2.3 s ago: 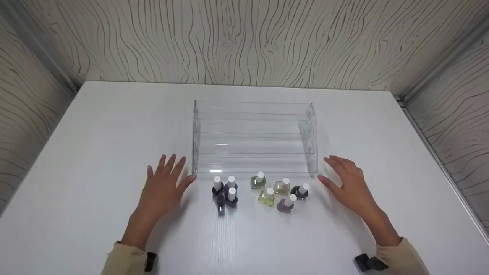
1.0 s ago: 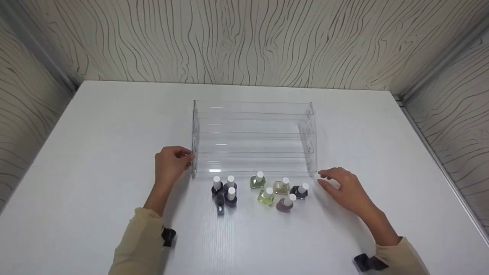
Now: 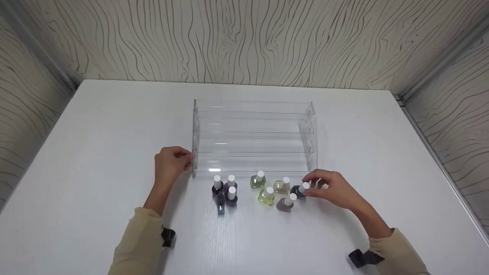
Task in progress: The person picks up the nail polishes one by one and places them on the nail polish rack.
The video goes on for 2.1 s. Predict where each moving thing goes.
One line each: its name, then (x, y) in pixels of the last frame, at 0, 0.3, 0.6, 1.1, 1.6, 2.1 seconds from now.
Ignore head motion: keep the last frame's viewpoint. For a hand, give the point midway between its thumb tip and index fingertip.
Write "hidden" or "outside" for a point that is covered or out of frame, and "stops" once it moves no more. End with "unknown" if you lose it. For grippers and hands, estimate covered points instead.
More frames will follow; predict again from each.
black nail polish bottle: (301, 190) (301, 190) (301, 190) (301, 186) (306, 169) (296, 143)
right hand: (309, 194) (308, 195) (308, 195) (309, 190) (314, 173) (304, 147)

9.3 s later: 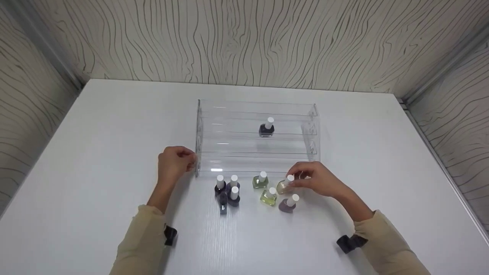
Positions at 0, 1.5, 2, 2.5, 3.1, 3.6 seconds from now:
beige nail polish bottle: (286, 185) (296, 158) (299, 143) (297, 132) (296, 123) (292, 128)
right hand: (295, 188) (305, 161) (307, 145) (306, 133) (304, 124) (299, 129)

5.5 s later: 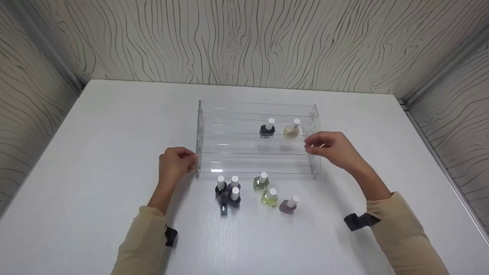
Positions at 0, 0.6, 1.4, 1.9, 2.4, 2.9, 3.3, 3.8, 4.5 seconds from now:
mauve nail polish bottle: (289, 205) (289, 205) (289, 205) (289, 204) (289, 205) (289, 203) (290, 201) (296, 190) (303, 168)
right hand: (311, 153) (307, 181) (300, 209) (297, 210) (297, 209) (297, 209) (298, 206) (304, 194) (311, 172)

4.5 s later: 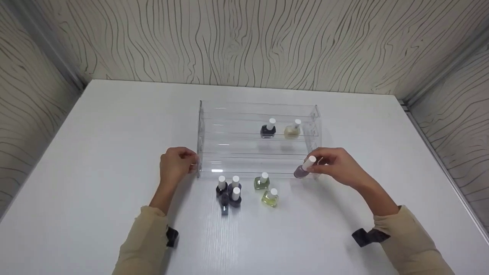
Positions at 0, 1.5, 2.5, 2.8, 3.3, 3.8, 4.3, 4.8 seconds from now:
mauve nail polish bottle: (304, 168) (309, 135) (313, 123) (312, 125) stops
right hand: (312, 172) (316, 138) (321, 126) (319, 127) (320, 130) (320, 132) (323, 133) (326, 143)

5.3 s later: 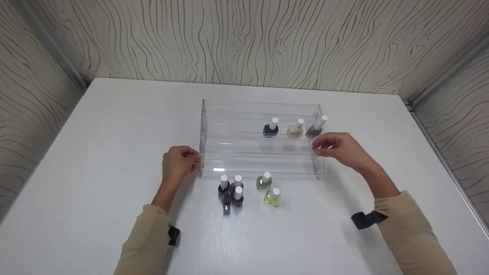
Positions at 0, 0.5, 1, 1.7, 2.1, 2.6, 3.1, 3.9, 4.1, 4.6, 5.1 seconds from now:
yellow nail polish bottle: (273, 198) (273, 198) (273, 198) (273, 197) (273, 196) (273, 198) (273, 198) (274, 199) (275, 197) (283, 189) (292, 173)
right hand: (319, 156) (301, 173) (289, 190) (281, 201) (280, 201) (280, 201) (282, 201) (282, 201) (283, 199) (291, 191) (300, 175)

